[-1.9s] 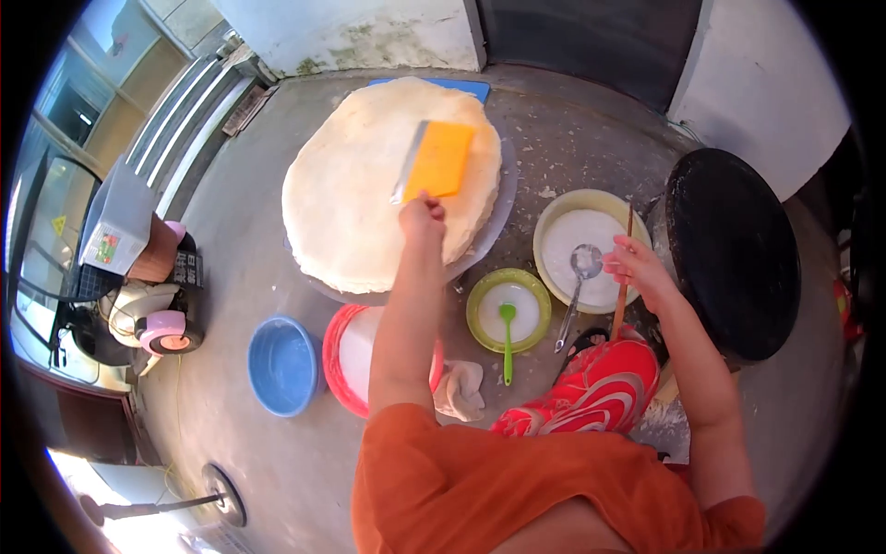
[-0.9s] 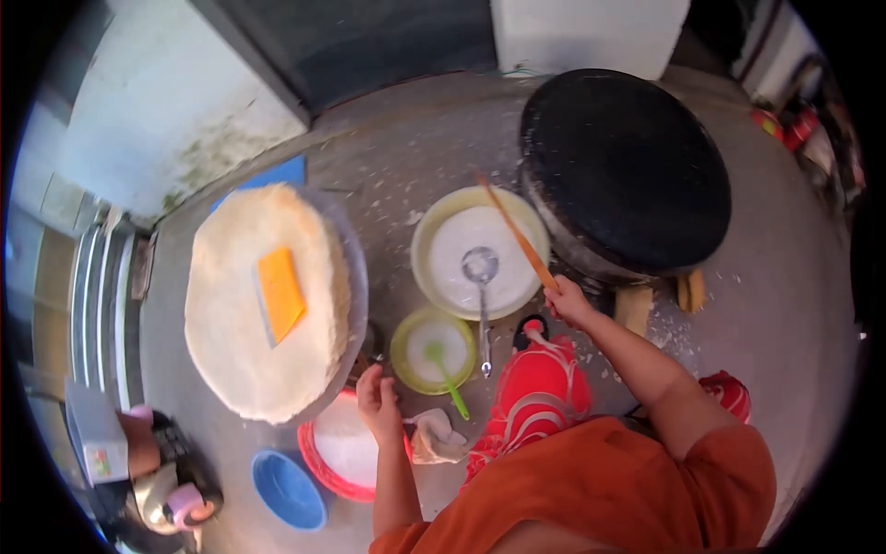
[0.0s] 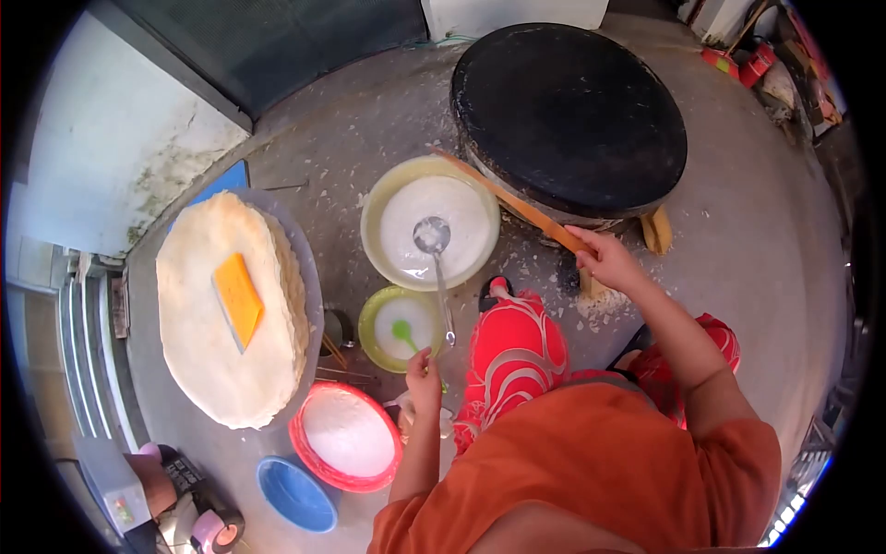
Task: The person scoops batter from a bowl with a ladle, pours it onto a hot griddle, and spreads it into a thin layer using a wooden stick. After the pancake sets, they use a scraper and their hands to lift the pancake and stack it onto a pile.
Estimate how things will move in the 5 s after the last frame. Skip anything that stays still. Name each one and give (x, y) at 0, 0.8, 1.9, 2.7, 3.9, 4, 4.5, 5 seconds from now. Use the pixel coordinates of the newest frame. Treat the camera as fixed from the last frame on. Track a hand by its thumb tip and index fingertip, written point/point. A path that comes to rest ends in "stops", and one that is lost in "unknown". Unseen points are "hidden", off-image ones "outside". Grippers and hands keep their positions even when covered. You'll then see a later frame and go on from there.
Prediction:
long wooden spreading stick: (515, 204) (475, 219) (475, 219) (475, 219) (473, 192) (485, 202) (563, 213) (558, 234)
metal ladle: (440, 273) (440, 273) (440, 273) (440, 273) (440, 273) (440, 273) (432, 251) (430, 260)
folded tan wiping cloth: (592, 281) (596, 249) (575, 89) (563, 268) (598, 257) stops
left hand: (432, 362)/(429, 352) (463, 354)/(450, 326) (444, 349)/(434, 337) (483, 348)/(473, 324) (430, 327)/(417, 320) (434, 310)/(423, 312) (441, 280)/(445, 287) (423, 292)/(423, 296)
right hand: (578, 259)/(567, 232) (590, 273)/(617, 253) (594, 108)/(583, 91) (578, 288)/(569, 259) (526, 277)/(526, 263) (549, 263)/(548, 260) (642, 292)/(638, 291) (635, 303)/(632, 299)

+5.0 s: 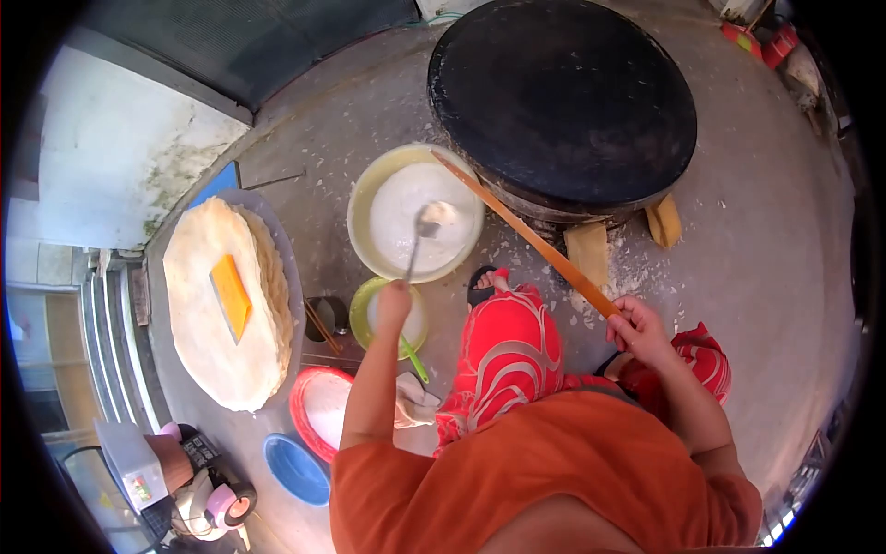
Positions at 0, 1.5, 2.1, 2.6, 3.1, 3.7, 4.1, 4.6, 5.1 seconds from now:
long wooden spreading stick: (529, 235) (531, 237) (529, 221) (532, 212) (530, 223) (533, 221) (542, 215) (567, 198) (553, 125)
metal ladle: (415, 251) (420, 255) (426, 260) (388, 247) (418, 255) (431, 256) (382, 265) (357, 195) (447, 109)
left hand: (403, 286)/(406, 288) (405, 293)/(404, 295) (415, 280)/(430, 279) (393, 293)/(405, 294) (406, 294)/(403, 295) (420, 275)/(435, 277) (368, 309)/(387, 304) (341, 243)/(370, 230) (456, 121)/(462, 120)
right hand: (612, 318)/(610, 313) (615, 321)/(612, 316) (616, 319)/(614, 314) (623, 310)/(619, 307) (615, 313)/(614, 308) (624, 305)/(613, 302) (620, 327)/(618, 307) (632, 301)/(629, 281) (628, 200)/(618, 166)

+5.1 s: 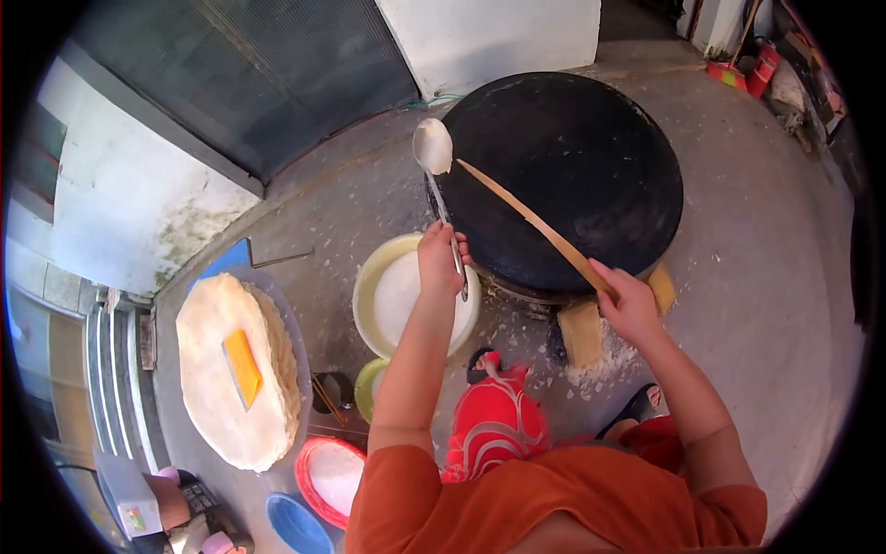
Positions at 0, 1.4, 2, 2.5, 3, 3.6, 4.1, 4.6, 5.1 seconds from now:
long wooden spreading stick: (537, 223) (488, 186) (489, 173) (520, 140) (527, 141) (516, 152) (575, 106) (580, 131) (628, 135)
metal ladle: (442, 208) (407, 271) (428, 330) (432, 326) (434, 327) (433, 327) (435, 327) (431, 324) (423, 330)
left hand: (447, 226)/(453, 223) (401, 299)/(421, 283) (429, 352)/(440, 339) (431, 352)/(444, 340) (431, 351)/(445, 340) (434, 348)/(444, 337) (430, 350)/(443, 339) (428, 346)/(442, 337) (424, 351)/(436, 342)
right hand: (606, 292)/(596, 261) (549, 231)/(533, 204) (553, 217)/(540, 195) (556, 180)/(549, 160) (567, 182)/(558, 161) (556, 203)/(549, 181) (596, 164)/(600, 142) (595, 190)/(602, 161) (654, 196)/(650, 179)

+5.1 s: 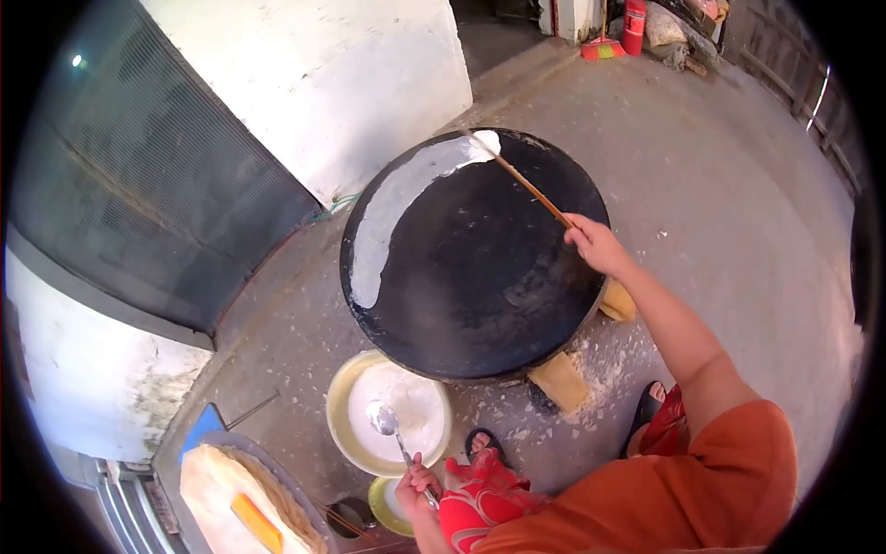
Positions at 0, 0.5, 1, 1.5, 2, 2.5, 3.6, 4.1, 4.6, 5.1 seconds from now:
long wooden spreading stick: (523, 181) (535, 158) (494, 191) (499, 193) (468, 234) (506, 219) (470, 298) (475, 336) (414, 372) (430, 385)
metal ladle: (401, 449) (372, 474) (401, 457) (394, 459) (398, 458) (393, 464) (388, 476) (384, 483) (375, 490) (372, 490)
left hand: (411, 467)/(419, 455) (385, 493)/(390, 476) (410, 484)/(423, 464) (407, 485)/(419, 468) (408, 486)/(419, 469) (405, 489)/(417, 472) (401, 496)/(412, 481) (394, 503)/(407, 488) (388, 510)/(401, 496) (388, 512)/(399, 496)
right hand: (573, 233)/(563, 216) (567, 182)/(558, 171) (538, 207)/(529, 204) (531, 214)/(523, 206) (517, 250)/(507, 242) (550, 245)/(542, 235) (530, 317)/(521, 309) (537, 410)/(533, 379) (445, 429)/(442, 393) (462, 449)/(463, 411)

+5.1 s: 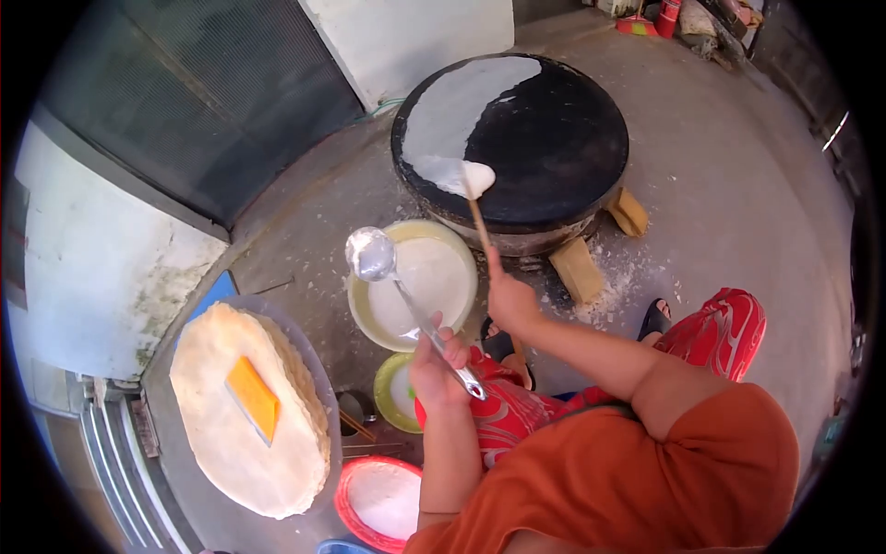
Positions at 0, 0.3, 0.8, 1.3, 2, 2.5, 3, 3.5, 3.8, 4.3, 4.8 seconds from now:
long wooden spreading stick: (476, 215) (502, 203) (498, 231) (552, 197) (575, 217) (623, 190) (627, 139) (607, 96) (604, 95) (601, 82) (590, 80)
metal ladle: (411, 305) (417, 305) (423, 303) (437, 298) (450, 286) (461, 271) (472, 257) (478, 239) (477, 238) (469, 235) (476, 239)
left hand: (424, 334)/(438, 315) (425, 333)/(441, 314) (427, 328)/(446, 310) (439, 323)/(455, 305) (451, 310)/(468, 292) unknown
right hand: (498, 286)/(502, 246) (514, 285)/(519, 239) (529, 290)/(525, 251) (583, 270)/(577, 235) (626, 254)/(612, 233) (663, 226)/(651, 206) (672, 176)/(660, 158) (637, 122)/(621, 106) (646, 118)/(632, 107) (636, 99)/(617, 84) (614, 98)/(606, 93)

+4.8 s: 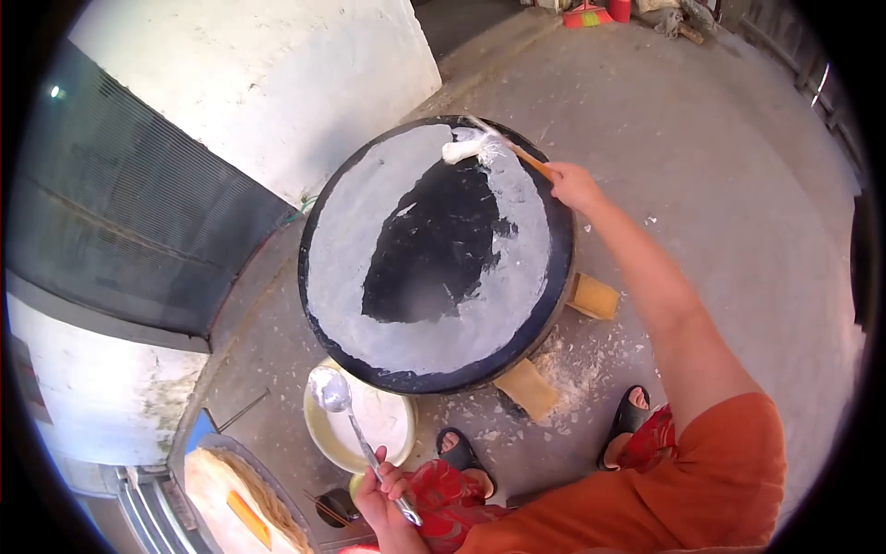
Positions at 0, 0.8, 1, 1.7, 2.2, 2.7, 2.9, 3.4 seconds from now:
long wooden spreading stick: (515, 150) (469, 216) (452, 207) (453, 244) (430, 297) (410, 357) (441, 285) (474, 250)
metal ladle: (364, 443) (352, 466) (355, 470) stops
left hand: (366, 467)/(380, 450) (359, 488)/(370, 473) stops
right hand: (552, 171)/(541, 162) (516, 235)/(509, 228) (488, 239)/(478, 229) (499, 266)/(492, 256) (497, 329)/(477, 310) (486, 377)/(463, 357) (508, 334)/(485, 312) (528, 306)/(515, 280)

